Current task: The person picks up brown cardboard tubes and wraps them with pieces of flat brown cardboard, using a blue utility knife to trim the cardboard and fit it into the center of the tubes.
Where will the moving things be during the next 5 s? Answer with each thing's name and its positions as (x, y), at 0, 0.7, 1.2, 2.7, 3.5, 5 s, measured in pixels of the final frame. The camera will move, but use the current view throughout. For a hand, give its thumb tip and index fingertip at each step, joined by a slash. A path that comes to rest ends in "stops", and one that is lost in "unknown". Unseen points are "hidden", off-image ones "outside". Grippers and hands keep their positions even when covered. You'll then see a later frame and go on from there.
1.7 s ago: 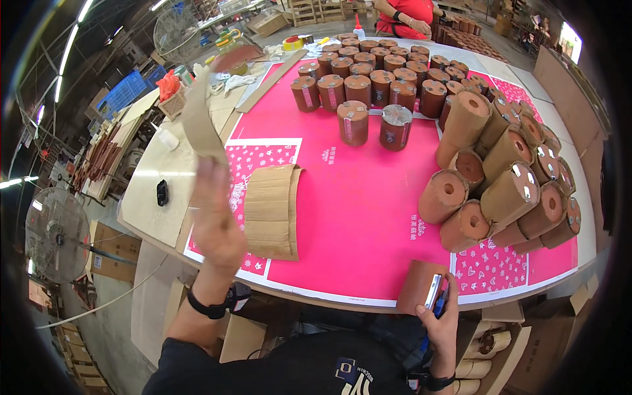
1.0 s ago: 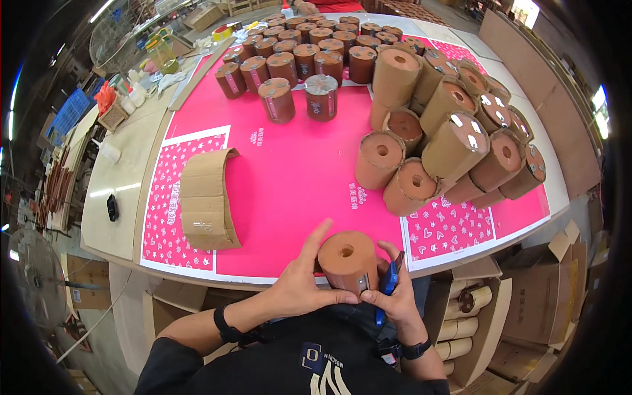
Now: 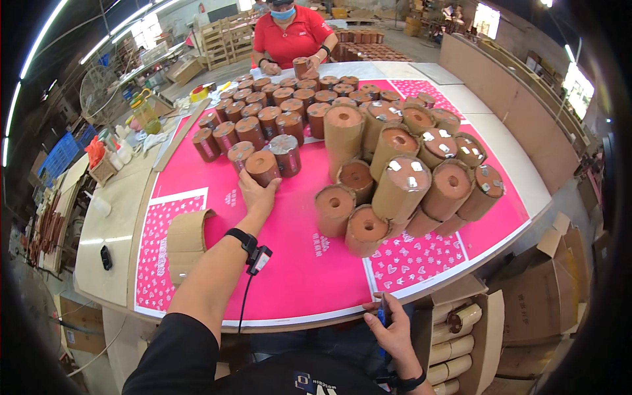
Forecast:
blue utility knife: (382, 318) (364, 320) (350, 318) (312, 298) (313, 304) (339, 310)
reddish-brown tube: (344, 131) (340, 129) (290, 283) (287, 301) (290, 302) (313, 300)
brown cardboard wrapper: (344, 139) (341, 139) (290, 283) (286, 302) (288, 303) (230, 250)
left hand: (278, 181)/(242, 166) (349, 135)/(318, 95) (295, 314)/(267, 279) (287, 271)/(290, 275) (291, 272)/(292, 279) (188, 259)/(195, 247)
right hand: (365, 316)/(377, 293) (354, 330)/(361, 306) (344, 322)/(345, 307) (314, 302)/(315, 291) (317, 308)/(317, 295) (319, 322)/(335, 287)

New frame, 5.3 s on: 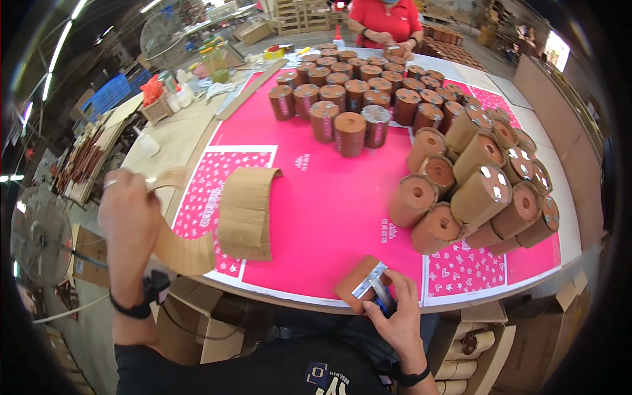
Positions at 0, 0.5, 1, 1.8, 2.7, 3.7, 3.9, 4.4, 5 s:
blue utility knife: (383, 297) (384, 298) (386, 297) (374, 295) (374, 297) (372, 296) stops
brown cardboard wrapper: (247, 212) (247, 212) (247, 212) (247, 212) (247, 212) (327, 207) (350, 204) (274, 215) (247, 214)
brown cardboard wrapper: (176, 232) (285, 178) (277, 141) (267, 183) (257, 180) (325, 175) (350, 170) (278, 190) (273, 202)
brown cardboard wrapper: hidden hidden hidden hidden hidden (301, 219) (337, 215) (258, 240) (295, 224)
left hand: (149, 195)/(147, 190) (277, 166)/(254, 168) (302, 141)/(256, 125) (283, 180)/(270, 168) (253, 191)/(221, 175) (312, 177)/(302, 154) (348, 167)/(339, 158) (252, 205)/(267, 178) (257, 205)/(261, 188)
right hand: (366, 305)/(389, 272) (369, 306)/(392, 275) (369, 306)/(392, 275) (348, 311)/(385, 266) (348, 312)/(385, 268) (348, 309)/(385, 266) (345, 310)/(383, 266) (348, 309)/(385, 266) (345, 308)/(380, 262)

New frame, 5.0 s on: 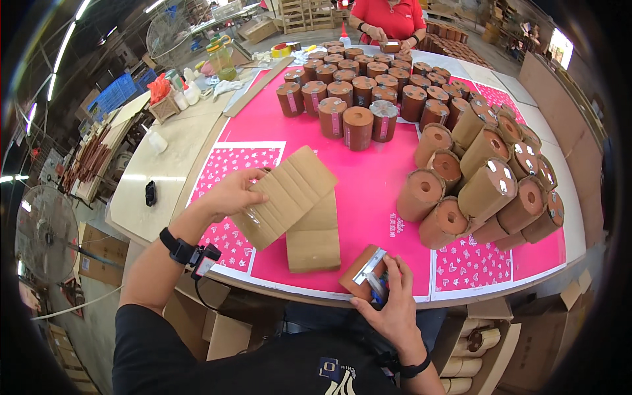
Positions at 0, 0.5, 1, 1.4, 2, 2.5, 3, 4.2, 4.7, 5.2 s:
blue utility knife: (376, 289) (378, 285) (387, 222) (379, 178) (350, 178) (347, 227) (316, 253) (360, 243) (372, 240) (363, 262)
reddish-brown tube: (364, 273) (362, 271) (357, 184) (356, 151) stops
brown cardboard wrapper: (259, 206) (248, 207) (246, 222) (249, 209) hidden hidden hidden hidden hidden hidden
brown cardboard wrapper: (283, 197) (236, 192) (243, 215) (240, 211) (244, 190) (253, 214) (282, 236) (283, 222) (287, 236) (279, 215)
brown cardboard wrapper: (314, 235) (314, 235) (314, 235) (314, 235) (314, 235) (298, 221) hidden hidden hidden hidden
left hand: (268, 199)/(271, 183) (226, 191)/(223, 186) (236, 208)/(232, 193) (225, 203)/(217, 192) (247, 193)/(224, 164) (238, 214)/(243, 203) (268, 246)/(273, 222) (304, 268)/(312, 248) (302, 268)/(309, 244) (324, 257)/(322, 217)
right hand: (354, 303)/(389, 257) (355, 298)/(389, 255) (378, 174)/(377, 182) (369, 138)/(372, 153) (364, 183)/(352, 169) (319, 220)/(334, 213) (290, 244)/(302, 243) (341, 246)/(336, 209) (346, 238)/(344, 230) (338, 262)/(354, 235)

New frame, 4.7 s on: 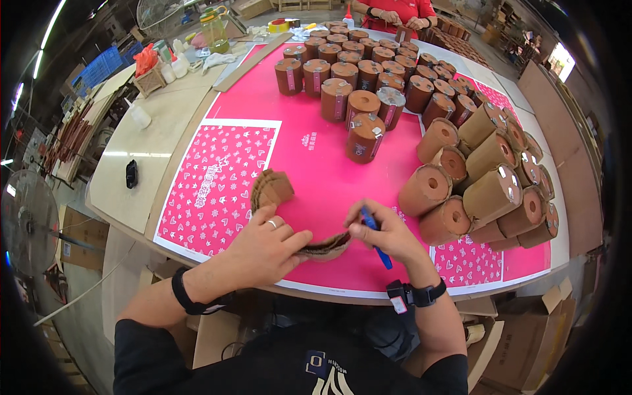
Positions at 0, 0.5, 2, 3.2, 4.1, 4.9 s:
blue utility knife: (374, 235) (362, 257) (367, 245) (372, 226) (449, 241) (497, 219)
brown cardboard wrapper: (281, 227) (273, 204) (286, 210) (315, 237) (236, 186) (241, 184)
left hand: (297, 262)/(306, 236) (321, 250)/(322, 208) (317, 256)/(328, 221) (272, 250)/(263, 229) (217, 186)/(200, 167) (377, 281)/(390, 242)
right hand: (347, 232)/(344, 222) (337, 256)/(354, 227) (344, 245)/(354, 237) (350, 229)/(364, 222) (436, 236)/(456, 220) (478, 206)/(506, 192)

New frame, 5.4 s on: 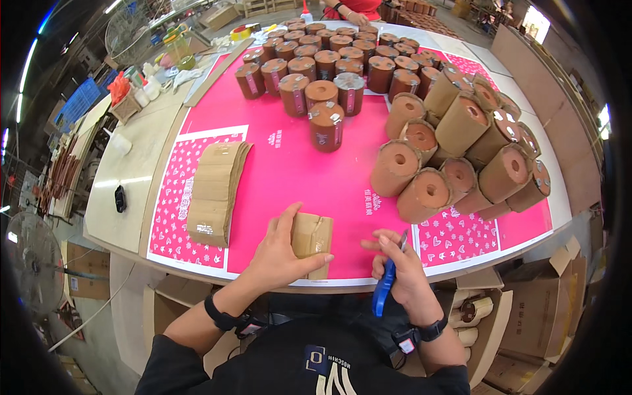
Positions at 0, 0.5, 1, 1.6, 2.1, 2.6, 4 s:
blue utility knife: (386, 279) (368, 294) (368, 275) (369, 281) (371, 273) (362, 269) (414, 250)
reddish-brown tube: (311, 246) (313, 250) (321, 223) (328, 262) (339, 265) (334, 266) (352, 271)
brown cardboard wrapper: (311, 246) (312, 250) (321, 223) (327, 263) (337, 266) (331, 266) (317, 265)
left hand: (324, 251)/(296, 205) (312, 233)/(293, 227) (303, 208)/(291, 169) (325, 240)/(326, 227) (336, 236)/(335, 231) (338, 238)/(340, 234) (315, 220)/(317, 223)
right hand: (380, 240)/(376, 231) (359, 308)/(358, 283) (363, 285)/(363, 264) (372, 286)/(368, 267) (375, 280)/(373, 260) (368, 279)/(365, 260) (414, 259)/(422, 241)

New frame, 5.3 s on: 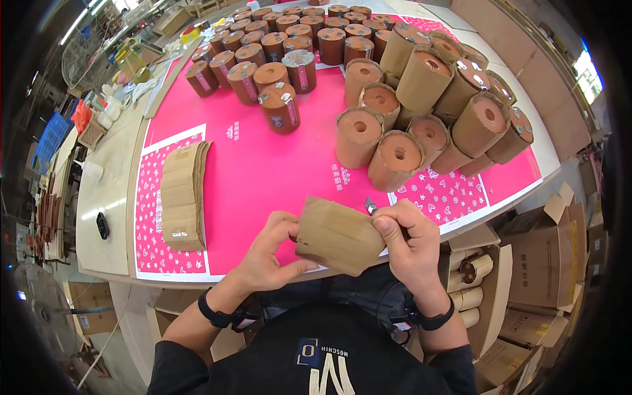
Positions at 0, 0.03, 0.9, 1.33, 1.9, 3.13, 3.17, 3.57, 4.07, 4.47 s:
blue utility knife: (372, 208) (372, 209) hidden hidden hidden hidden hidden hidden hidden (389, 240)
brown cardboard wrapper: (341, 236) (338, 238) (354, 229) (355, 231) (354, 228) (352, 254) (352, 254) (353, 257) (351, 250) (346, 252)
left hand: (314, 257)/(307, 244) (312, 258)/(306, 244) (321, 247)/(322, 234) (322, 236)/(329, 232) (324, 236)/(324, 238) (346, 254)/(337, 249) (345, 254)/(337, 248) (348, 253)/(347, 239) (342, 240)/(337, 234) (335, 244)/(336, 234)
right hand: (373, 228)/(373, 224) (370, 233)/(372, 227) (390, 225)/(398, 197) (388, 225)/(395, 202) (381, 221)/(388, 201) (363, 240)/(370, 234) (363, 240)/(369, 234) (367, 234)/(371, 228) (367, 231)/(368, 225) (367, 231)/(365, 225)

